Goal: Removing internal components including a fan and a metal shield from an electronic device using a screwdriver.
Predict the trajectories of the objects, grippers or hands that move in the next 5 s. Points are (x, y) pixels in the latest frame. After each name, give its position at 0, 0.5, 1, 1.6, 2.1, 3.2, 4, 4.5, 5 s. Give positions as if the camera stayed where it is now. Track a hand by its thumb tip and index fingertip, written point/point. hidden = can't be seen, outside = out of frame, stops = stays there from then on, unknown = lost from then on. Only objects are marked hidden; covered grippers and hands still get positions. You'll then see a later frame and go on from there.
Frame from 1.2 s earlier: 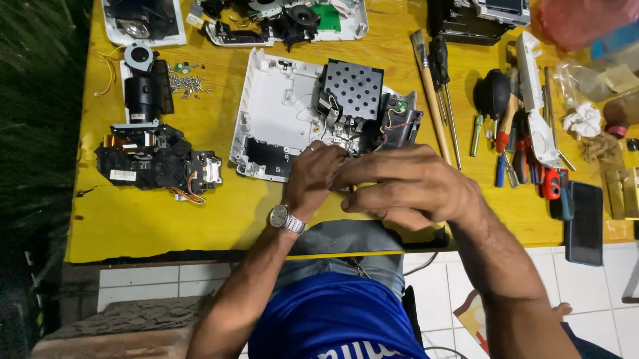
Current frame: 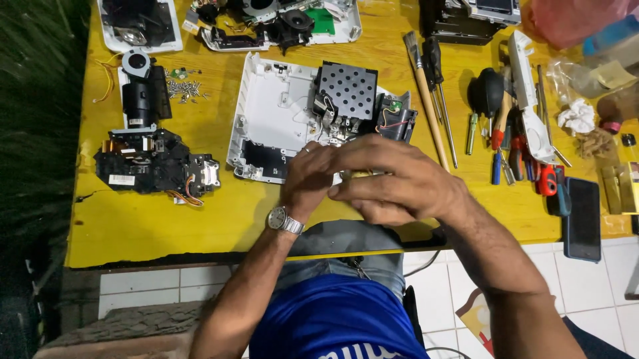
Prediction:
yellow-handled screwdriver: (357, 176) (340, 195) (354, 180) (366, 179) (364, 173) hidden (416, 112) (408, 91) (400, 89)
left hand: (341, 159)/(345, 160) (338, 161)/(342, 156) (342, 163)/(342, 157) (339, 163)/(341, 159) (346, 167)/(349, 158) (343, 154)/(347, 156) (317, 127)/(322, 122) (184, 83)/(196, 78) (178, 70)/(189, 75)
right hand: (357, 201)/(336, 196) (333, 218)/(325, 217) (352, 204)/(328, 199) (360, 198)/(345, 194) (357, 191)/(337, 187) (371, 178)/(352, 176) (448, 131)/(474, 116) (448, 91)/(482, 62) (439, 84)/(469, 64)

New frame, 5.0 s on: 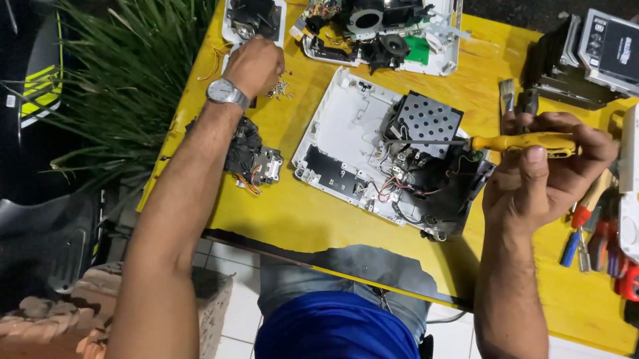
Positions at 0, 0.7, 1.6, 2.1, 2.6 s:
yellow-handled screwdriver: (487, 144) (539, 141) (495, 148) (500, 141) (500, 141)
black plastic fan housing with wires: (456, 183) (456, 183) (456, 183) (456, 183) (474, 174)
left hand: (272, 68)/(280, 74) (387, 158)/(392, 147) (420, 197)/(422, 189) (415, 195)/(424, 190) (415, 210)/(423, 182)
right hand: (533, 149)/(577, 138) (606, 152)/(603, 157) (498, 178)/(503, 183) (478, 203)/(512, 166) (435, 217)/(494, 166)

